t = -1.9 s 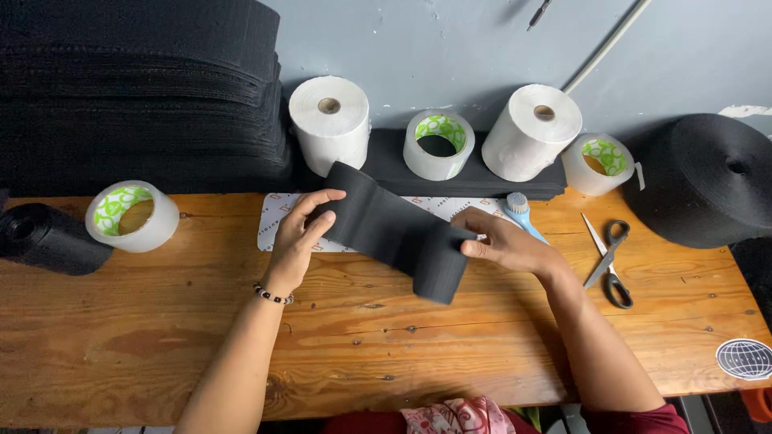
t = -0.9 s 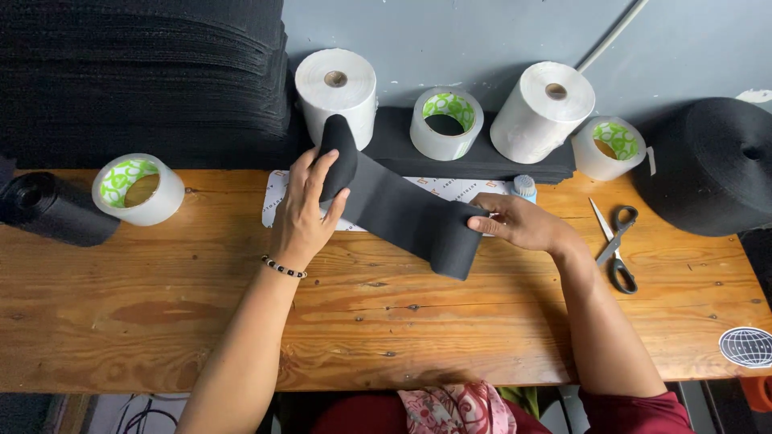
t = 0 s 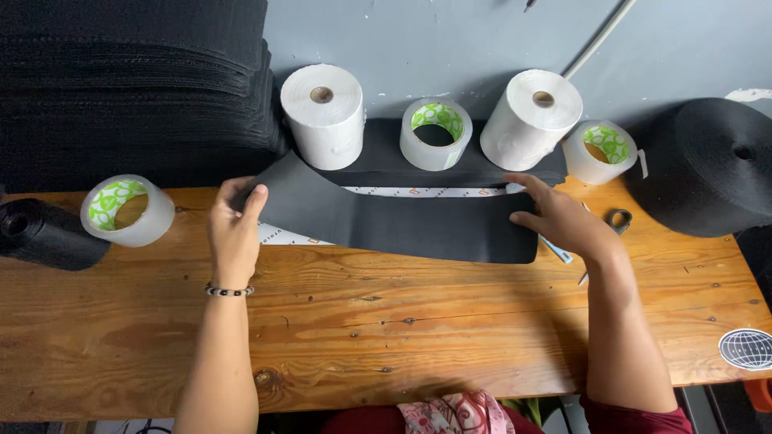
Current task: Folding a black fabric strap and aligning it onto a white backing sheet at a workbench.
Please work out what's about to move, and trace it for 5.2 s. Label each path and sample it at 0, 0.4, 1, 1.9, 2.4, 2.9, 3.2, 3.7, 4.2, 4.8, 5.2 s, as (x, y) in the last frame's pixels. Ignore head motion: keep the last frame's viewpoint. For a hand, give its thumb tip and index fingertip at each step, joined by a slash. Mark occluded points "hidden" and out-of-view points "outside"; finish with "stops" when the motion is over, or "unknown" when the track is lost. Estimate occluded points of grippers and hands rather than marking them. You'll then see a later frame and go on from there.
black fabric strap: (386, 224) (389, 202) (381, 196) (384, 200) (379, 199) (379, 204) (380, 208) (376, 214) (397, 229) (401, 221) (401, 218)
left hand: (261, 186)/(256, 181) (246, 194)/(248, 188) (235, 201)/(229, 186) (233, 205)/(238, 200) (249, 205)/(237, 194) (257, 212)/(245, 209) (256, 213)/(244, 213) (254, 227)/(241, 190) (288, 251)/(275, 181) (386, 252)/(387, 201) (330, 227)/(343, 183)
right hand: (516, 220)/(510, 181) (529, 202)/(520, 180) (515, 194)/(511, 174) (534, 192)/(521, 182) (515, 213)/(512, 192) (511, 211)/(513, 209) (514, 210)/(513, 208) (505, 235)/(505, 201) (484, 248)/(485, 189) (403, 265)/(409, 202) (474, 235)/(471, 180)

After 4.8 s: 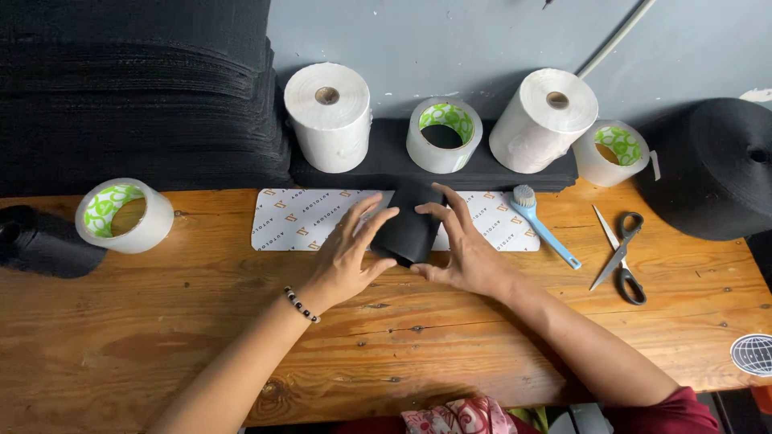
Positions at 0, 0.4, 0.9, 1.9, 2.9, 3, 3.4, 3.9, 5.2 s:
black fabric strap: (408, 225) (408, 222) (394, 198) (396, 224) (387, 231) (390, 232) (392, 235) (393, 230) (397, 237)
left hand: (393, 258)/(395, 206) (335, 232)/(349, 188) (289, 218)/(275, 199) (248, 222)/(236, 210) (259, 231)/(255, 220) (257, 231)/(257, 222) (253, 226)/(263, 222) (275, 229)/(265, 211) (404, 265)/(408, 220)
right hand: (411, 271)/(417, 206) (483, 240)/(480, 183) (518, 217)/(529, 223) (544, 223)/(552, 214) (530, 232)/(527, 224) (531, 232)/(529, 223) (537, 219)/(533, 215) (532, 216)/(520, 220) (543, 214)/(519, 216)

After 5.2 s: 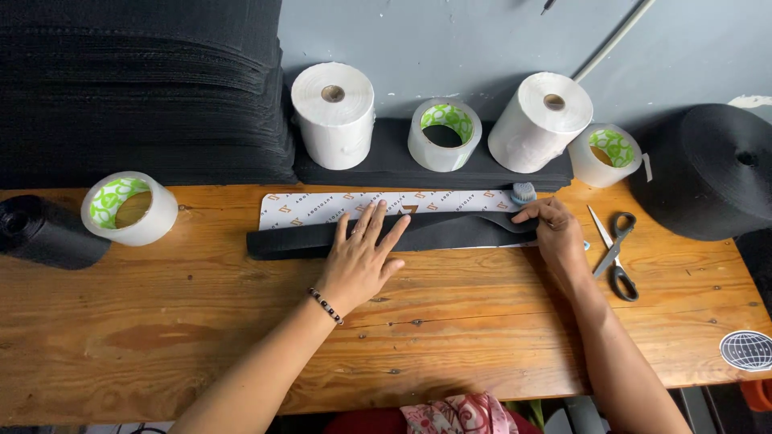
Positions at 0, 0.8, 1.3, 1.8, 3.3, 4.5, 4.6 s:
black fabric strap: (397, 234) (391, 231) (395, 230) (392, 230) (408, 234) (413, 220) (414, 221)
left hand: (404, 260)/(408, 216) (387, 246)/(397, 226) (386, 246)/(390, 223) (383, 244)/(387, 217) (386, 237)/(386, 231) (315, 225)/(320, 202) (315, 229)/(331, 194)
right hand: (539, 213)/(516, 215) (386, 266)/(398, 214) (415, 275)/(428, 216) (465, 253)/(464, 206) (443, 248)/(439, 222) (451, 228)/(455, 222) (451, 229)/(455, 223)

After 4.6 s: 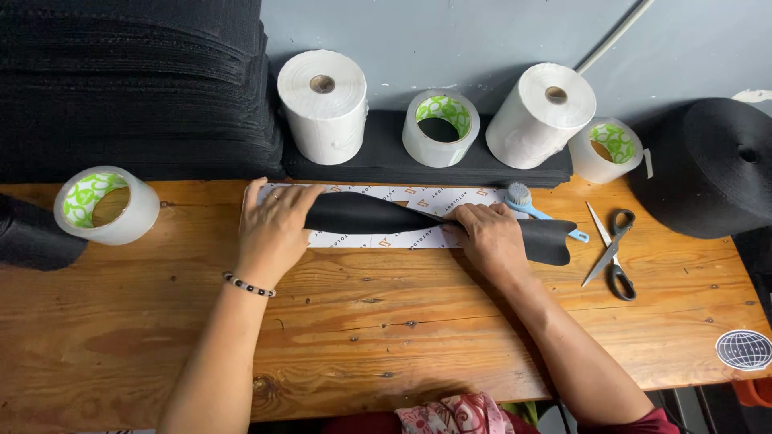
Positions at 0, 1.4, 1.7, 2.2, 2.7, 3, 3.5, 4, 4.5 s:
black fabric strap: (408, 218) (400, 234) (396, 233) (384, 228) (364, 220) (362, 221) (359, 221) (360, 227) (368, 225)
left hand: (305, 226)/(321, 190) (374, 237)/(367, 232) (375, 236)/(371, 231) (371, 230)/(363, 229) (344, 229)/(339, 217) (342, 227)/(337, 215) (339, 225)/(334, 215) (344, 234)/(332, 228) (344, 234)/(335, 226)
right hand: (447, 226)/(450, 221) (432, 238)/(432, 234) (431, 245)/(428, 232) (419, 235)/(419, 226) (453, 233)/(458, 211) (451, 234)/(456, 211) (452, 227)/(457, 214) (460, 227)/(465, 217) (469, 221)/(474, 213)

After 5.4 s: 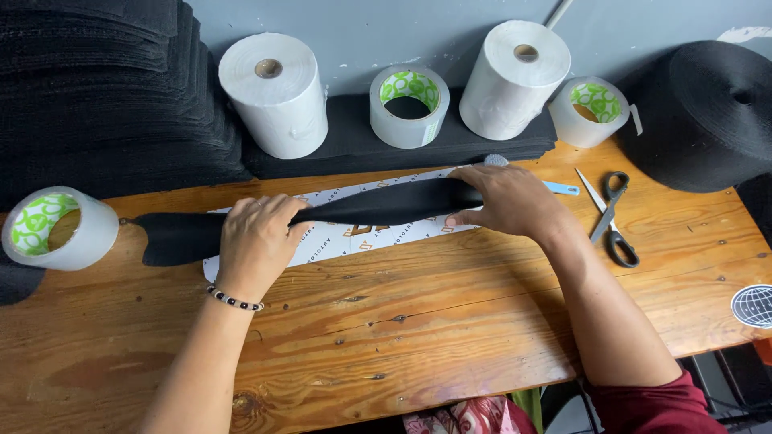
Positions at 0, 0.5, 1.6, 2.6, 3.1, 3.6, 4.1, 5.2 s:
black fabric strap: (334, 212) (340, 218) (338, 214) (339, 217) (348, 215) (348, 222) (359, 226) (347, 217)
left hand: (307, 225)/(304, 208) (322, 240)/(317, 201) (321, 224)/(322, 212) (331, 223)/(327, 216) (336, 224)/(337, 215) (352, 225)/(351, 213) (366, 229)/(363, 210) (347, 218)/(347, 213)
right hand: (446, 223)/(453, 180) (457, 210)/(460, 186) (445, 203)/(451, 190) (434, 209)/(433, 203) (415, 228)/(407, 195) (402, 217)/(404, 209) (390, 216)/(396, 218) (407, 216)/(410, 206)

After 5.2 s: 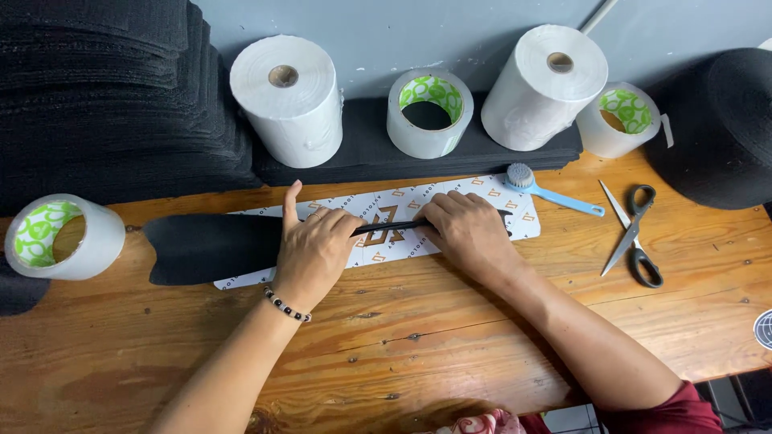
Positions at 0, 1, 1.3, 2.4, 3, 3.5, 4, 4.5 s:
black fabric strap: (361, 229) (355, 226) (354, 226) (357, 223) (360, 227) (362, 229) (378, 232) (375, 226)
left hand: (361, 230)/(361, 225) (357, 226)/(356, 220) (356, 226)/(354, 218) (353, 227)/(352, 217) (360, 229)/(359, 225) (363, 229)/(360, 222) (375, 231)/(379, 223) (362, 233)/(358, 217)
right hand: (422, 228)/(426, 219) (452, 227)/(457, 205) (463, 218)/(469, 199) (467, 232)/(469, 194) (452, 233)/(453, 204) (440, 233)/(440, 205) (420, 241)/(419, 214) (433, 223)/(440, 212)

